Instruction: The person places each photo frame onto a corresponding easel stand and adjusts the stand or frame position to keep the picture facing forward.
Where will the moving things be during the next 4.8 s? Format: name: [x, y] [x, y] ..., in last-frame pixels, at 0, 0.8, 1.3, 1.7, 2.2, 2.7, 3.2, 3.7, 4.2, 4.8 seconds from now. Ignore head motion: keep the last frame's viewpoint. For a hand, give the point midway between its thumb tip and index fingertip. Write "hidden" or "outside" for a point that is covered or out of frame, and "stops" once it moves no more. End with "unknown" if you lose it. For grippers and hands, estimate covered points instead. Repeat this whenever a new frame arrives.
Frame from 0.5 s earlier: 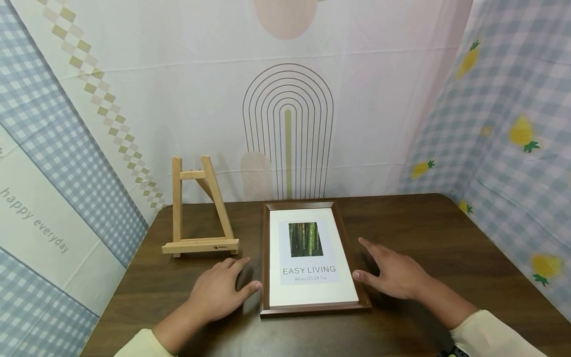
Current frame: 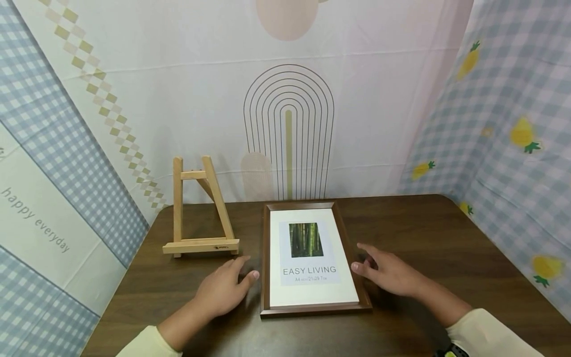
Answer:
left hand: [257, 263] [265, 271] [268, 272] [269, 273] [264, 272] stops
right hand: [357, 253] [354, 258] [353, 263] [354, 264] [354, 260] [357, 262] stops

